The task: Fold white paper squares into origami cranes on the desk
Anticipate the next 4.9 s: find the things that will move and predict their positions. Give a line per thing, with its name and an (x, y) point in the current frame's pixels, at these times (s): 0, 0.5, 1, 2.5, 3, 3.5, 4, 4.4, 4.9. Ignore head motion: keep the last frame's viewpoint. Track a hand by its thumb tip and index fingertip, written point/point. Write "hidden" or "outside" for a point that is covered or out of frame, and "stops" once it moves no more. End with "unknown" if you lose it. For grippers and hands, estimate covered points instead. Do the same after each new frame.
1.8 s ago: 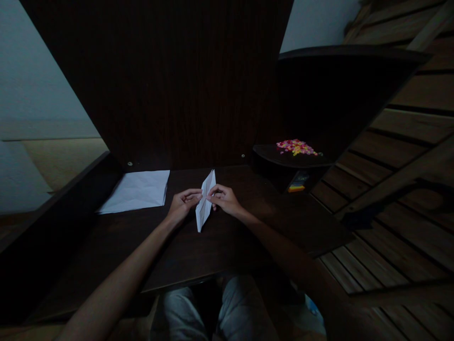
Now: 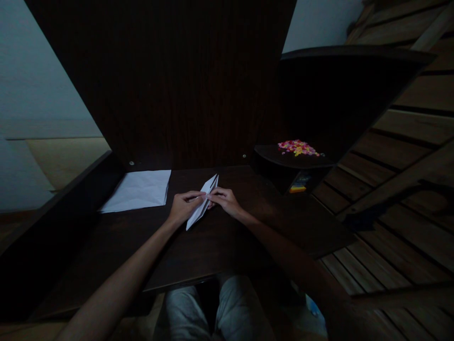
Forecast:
folded white origami paper: (203, 201) (205, 200) (206, 206) (207, 211) (207, 199) stops
left hand: (206, 197)/(206, 195) (207, 197)/(203, 195) (210, 202)/(205, 193) (211, 204)/(212, 200) (205, 196)/(199, 187) (203, 200)/(203, 192) stops
right hand: (207, 197)/(208, 199) (208, 196)/(217, 189) (208, 197)/(214, 186) (210, 190)/(211, 195) stops

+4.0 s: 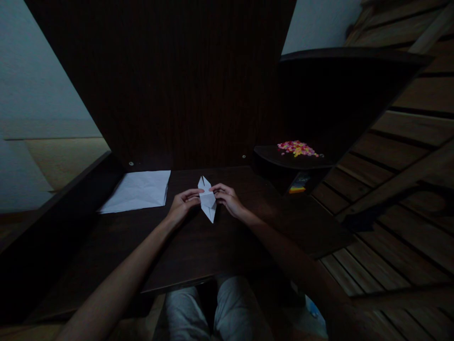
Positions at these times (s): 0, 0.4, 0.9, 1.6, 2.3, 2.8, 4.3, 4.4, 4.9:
folded white origami paper: (207, 198) (207, 199) (206, 199) (208, 203) (207, 207) (207, 208) (208, 204) stops
left hand: (204, 200)/(203, 192) (206, 197)/(204, 193) (206, 197)/(201, 194) (208, 199)/(203, 197) (208, 197)/(205, 201) stops
right hand: (215, 196)/(212, 191) (210, 195)/(212, 194) (209, 194)/(211, 192) (209, 194)/(211, 195) (210, 194)/(211, 201) stops

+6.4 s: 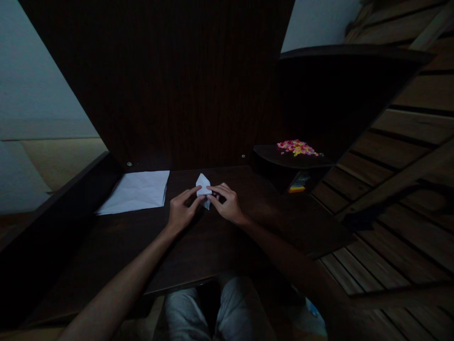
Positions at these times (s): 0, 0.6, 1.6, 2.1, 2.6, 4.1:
folded white origami paper: (204, 190) (205, 191) (212, 206) (204, 191) (205, 198) (204, 198)
left hand: (204, 198)/(202, 187) (202, 199)/(205, 192) (209, 202)/(208, 197) (203, 194)/(200, 192) (204, 194)/(202, 195) (207, 199)/(202, 202)

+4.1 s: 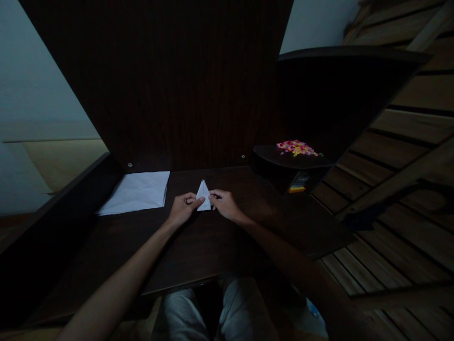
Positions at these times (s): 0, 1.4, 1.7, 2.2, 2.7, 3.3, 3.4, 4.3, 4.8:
folded white origami paper: (204, 198) (204, 196) (203, 196) (204, 196) (203, 200) (207, 209) (207, 209) (206, 190) (205, 190)
left hand: (207, 199)/(202, 202) (203, 196)/(202, 197) (203, 196)/(203, 197) (204, 195)/(202, 197) (207, 202)/(205, 201) (211, 210)/(208, 210) (211, 209)/(209, 210) (204, 199)/(199, 190) (204, 198)/(198, 191)

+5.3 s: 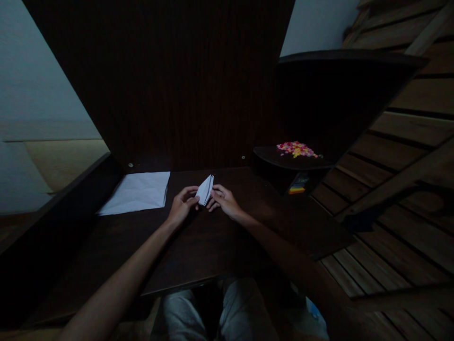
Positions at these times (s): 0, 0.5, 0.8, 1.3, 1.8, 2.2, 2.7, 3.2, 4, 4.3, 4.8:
left hand: (201, 197)/(199, 189) (206, 198)/(204, 195) (207, 202)/(205, 194) (202, 199)/(199, 185) (201, 200)/(199, 199) (207, 202)/(204, 199) (207, 201)/(199, 191) (205, 199)/(198, 191) (204, 199)/(201, 197) stops
right hand: (210, 192)/(209, 190) (208, 195)/(210, 186) (207, 198)/(210, 185) (207, 198)/(208, 195) (207, 203)/(204, 203) (206, 199)/(207, 195) (207, 198)/(207, 186) (207, 197)/(207, 184) (209, 198)/(206, 197) (210, 195)/(207, 197) (207, 198)/(212, 189)

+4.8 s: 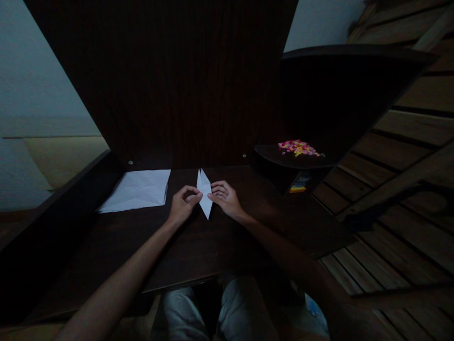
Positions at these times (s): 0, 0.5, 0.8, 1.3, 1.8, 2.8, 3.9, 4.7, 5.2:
left hand: (204, 194)/(199, 194) (205, 193)/(206, 190) (206, 195)/(204, 189) (203, 193)/(199, 188) (205, 195)/(199, 180) (205, 196)/(202, 190) (207, 196)/(199, 189) (207, 197)/(202, 197) (203, 193)/(199, 193)
right hand: (208, 196)/(212, 187) (207, 198)/(205, 194) (209, 197)/(205, 196) (207, 198)/(212, 187) (211, 193)/(210, 181) (212, 192)/(209, 192) (211, 191)/(211, 192) (210, 190)/(210, 196) (206, 197)/(210, 200)

